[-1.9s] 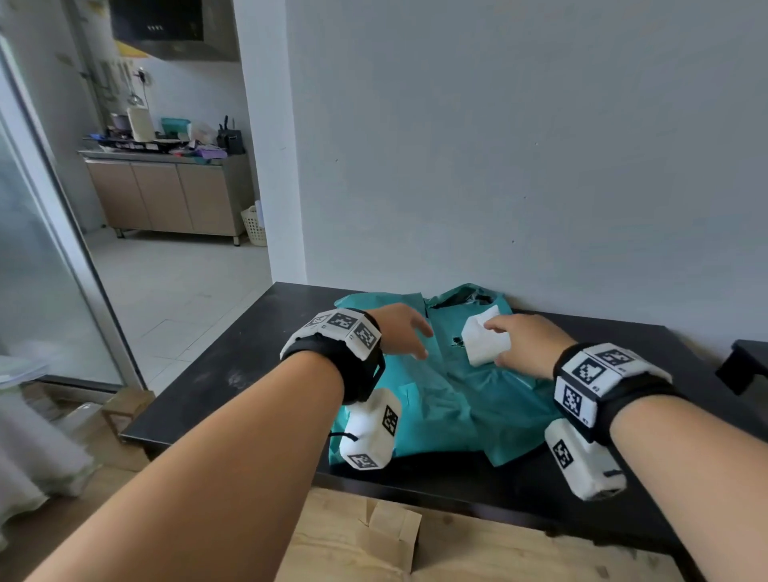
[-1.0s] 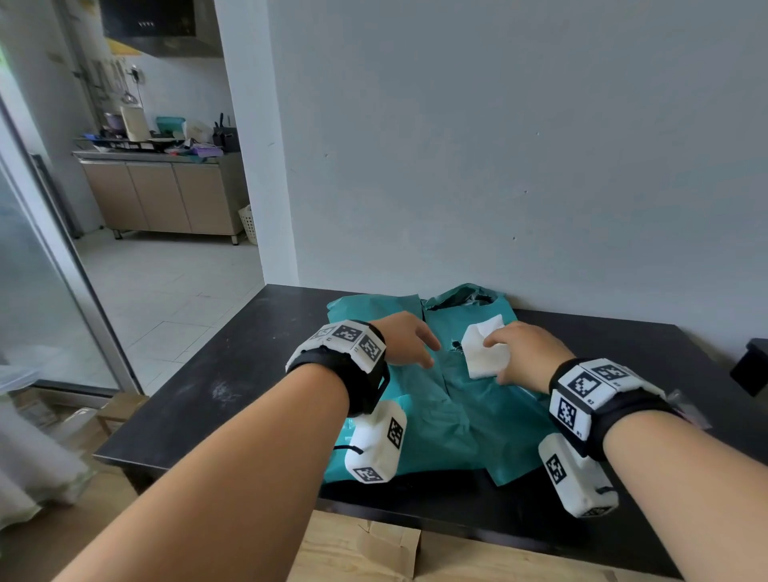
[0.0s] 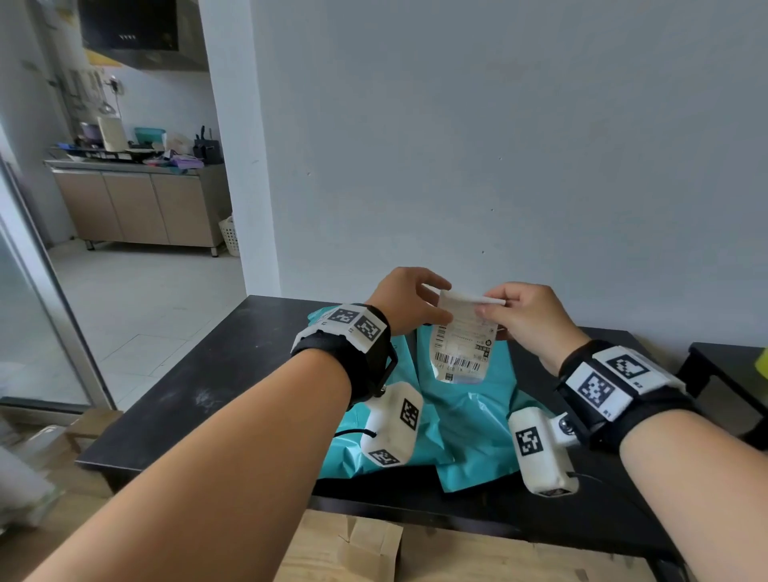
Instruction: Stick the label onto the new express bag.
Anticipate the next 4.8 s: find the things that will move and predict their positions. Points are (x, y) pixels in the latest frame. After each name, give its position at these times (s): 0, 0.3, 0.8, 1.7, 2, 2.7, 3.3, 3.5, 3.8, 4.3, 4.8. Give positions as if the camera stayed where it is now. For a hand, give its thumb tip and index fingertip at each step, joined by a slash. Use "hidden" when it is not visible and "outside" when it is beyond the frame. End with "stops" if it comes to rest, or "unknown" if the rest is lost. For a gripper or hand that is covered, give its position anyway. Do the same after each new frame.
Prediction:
white shipping label: (463, 337) (443, 320) (385, 320) (344, 344) (352, 353) (353, 352) (347, 364) stops
left hand: (449, 318)/(449, 291) (433, 347)/(430, 329) (370, 287)/(366, 294) (349, 322)/(344, 313) (350, 362)/(353, 341) (349, 373)/(340, 333) (354, 406)/(346, 330) (357, 402)/(356, 337) (360, 403)/(347, 335) (360, 392)/(332, 338) (326, 371)/(311, 357)
right hand: (476, 306)/(476, 306) (466, 284)/(461, 296) (400, 333)/(406, 326) (371, 345)/(364, 333) (371, 367)/(366, 342) (367, 376)/(367, 326) (352, 397)/(359, 324) (353, 394)/(352, 329) (351, 390)/(369, 356) (347, 372)/(355, 338) (342, 371)/(365, 336)

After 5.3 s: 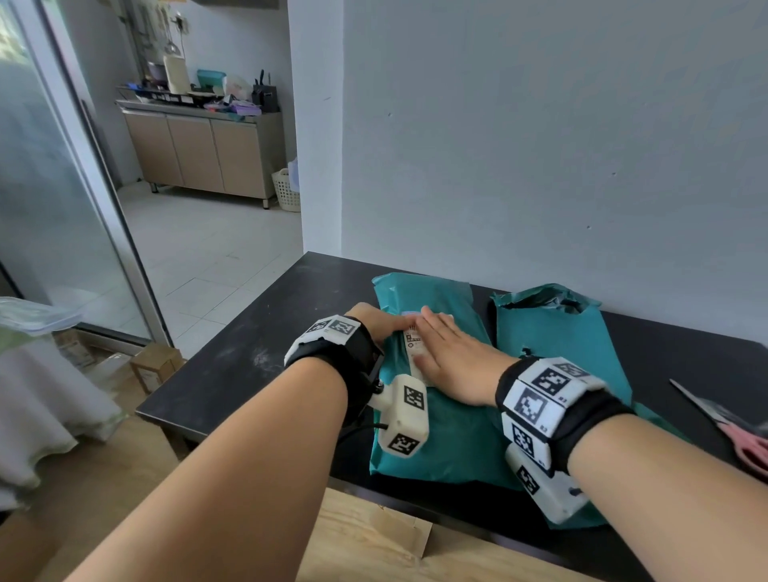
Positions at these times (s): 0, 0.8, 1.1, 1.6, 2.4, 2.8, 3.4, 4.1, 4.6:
left hand: (420, 313)/(390, 333) (411, 338)/(396, 344) (430, 391)/(407, 374) (420, 409)/(411, 391) (459, 375)/(451, 325) (453, 387)/(432, 313) (452, 391)/(430, 311) (455, 388)/(425, 314) (457, 388)/(423, 308)
right hand: (415, 351)/(414, 313) (429, 350)/(408, 331) (420, 360)/(431, 320) (422, 357)/(434, 319) (442, 344)/(438, 318) (445, 361)/(440, 333) (481, 385)/(450, 393) (435, 336)/(438, 307) (454, 371)/(441, 358)

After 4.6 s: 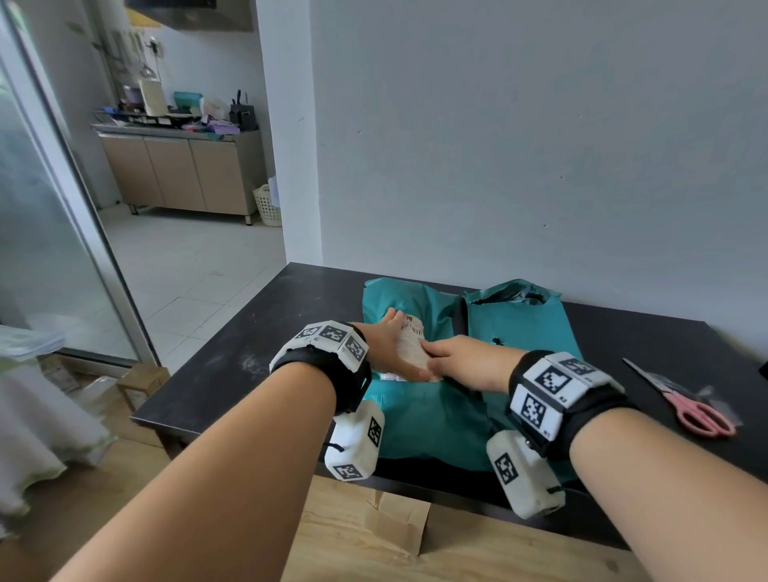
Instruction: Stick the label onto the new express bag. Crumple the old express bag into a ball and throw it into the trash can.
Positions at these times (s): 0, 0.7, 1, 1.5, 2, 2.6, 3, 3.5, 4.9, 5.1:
white shipping label: (409, 346) (409, 346) (409, 346) (409, 346) (409, 346) (409, 346) (372, 309) (352, 298) stops
filled new teal express bag: (421, 377) (421, 377) (421, 377) (421, 377) (421, 377) (423, 381) (378, 340) (364, 324) (342, 325) (342, 325)
torn old teal express bag: (522, 338) (522, 338) (522, 338) (522, 338) (522, 338) (522, 338) (522, 338) (522, 338) (615, 389) (638, 376)
left hand: (430, 375)/(398, 306) (422, 381)/(401, 312) (390, 343)/(359, 357) (379, 386)/(364, 390) (385, 354)/(359, 364) (396, 369)/(371, 354) (357, 322)/(346, 312) (339, 315)/(312, 295) (527, 364)/(512, 335) (531, 326)/(516, 316)
right hand: (427, 360)/(417, 351) (421, 361)/(404, 347) (410, 355)/(413, 320) (395, 375)/(406, 335) (397, 373)/(408, 334) (438, 381)/(451, 346) (419, 351)/(416, 343) (449, 317)/(442, 319) (578, 349)/(577, 331) (590, 316)/(595, 318)

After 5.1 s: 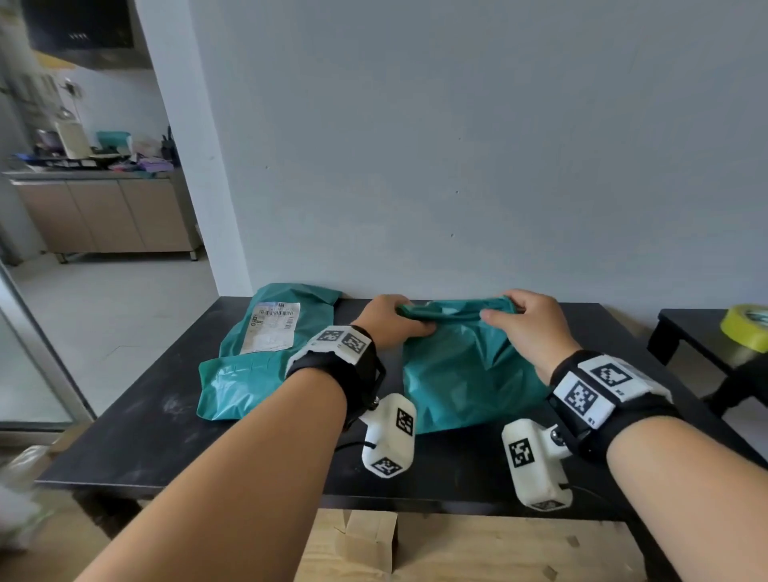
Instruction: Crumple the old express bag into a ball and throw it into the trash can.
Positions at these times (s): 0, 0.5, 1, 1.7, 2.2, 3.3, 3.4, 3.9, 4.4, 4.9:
torn old teal express bag: (468, 364) (479, 326) (498, 325) (476, 313) (489, 316) outside outside hidden hidden hidden
left hand: (433, 330)/(420, 322) (440, 311)/(434, 310) (450, 321)/(458, 311) (441, 308)/(450, 316) (464, 305)/(468, 314) (625, 394)/(642, 385) (655, 415)/(681, 404) outside unknown
right hand: (480, 314)/(483, 315) (587, 344)/(568, 337) (584, 370)/(587, 373) (481, 315)/(476, 307) (484, 313)/(487, 307) (683, 382)/(681, 372) (741, 384)/(746, 412) outside unknown

